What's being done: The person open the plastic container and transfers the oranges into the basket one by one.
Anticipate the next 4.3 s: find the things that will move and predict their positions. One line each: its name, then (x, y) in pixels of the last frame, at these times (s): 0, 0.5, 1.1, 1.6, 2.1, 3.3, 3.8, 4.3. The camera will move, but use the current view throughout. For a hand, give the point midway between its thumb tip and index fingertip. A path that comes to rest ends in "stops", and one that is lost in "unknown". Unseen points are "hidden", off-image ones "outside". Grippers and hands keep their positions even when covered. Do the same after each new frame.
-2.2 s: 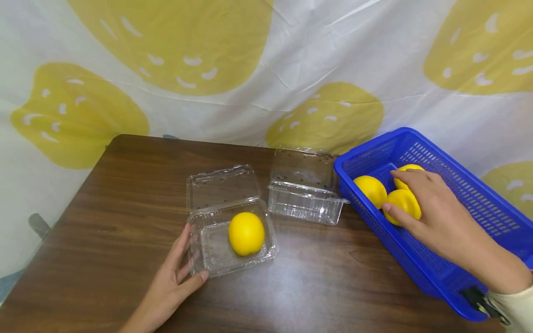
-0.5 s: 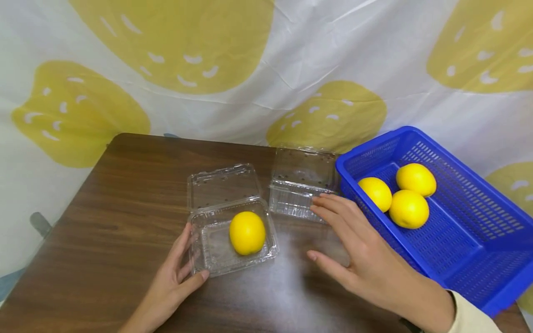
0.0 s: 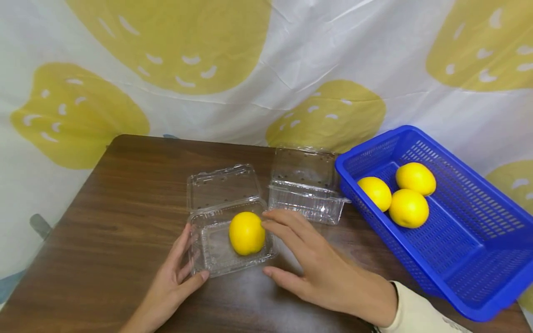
yellow-orange citrus fruit: (247, 233) (247, 233) (245, 233) (245, 232) (247, 232) (251, 228) (278, 228) (318, 217)
right hand: (265, 242) (242, 243) (237, 226) (235, 225) (242, 231) (248, 231) (272, 231) (308, 217)

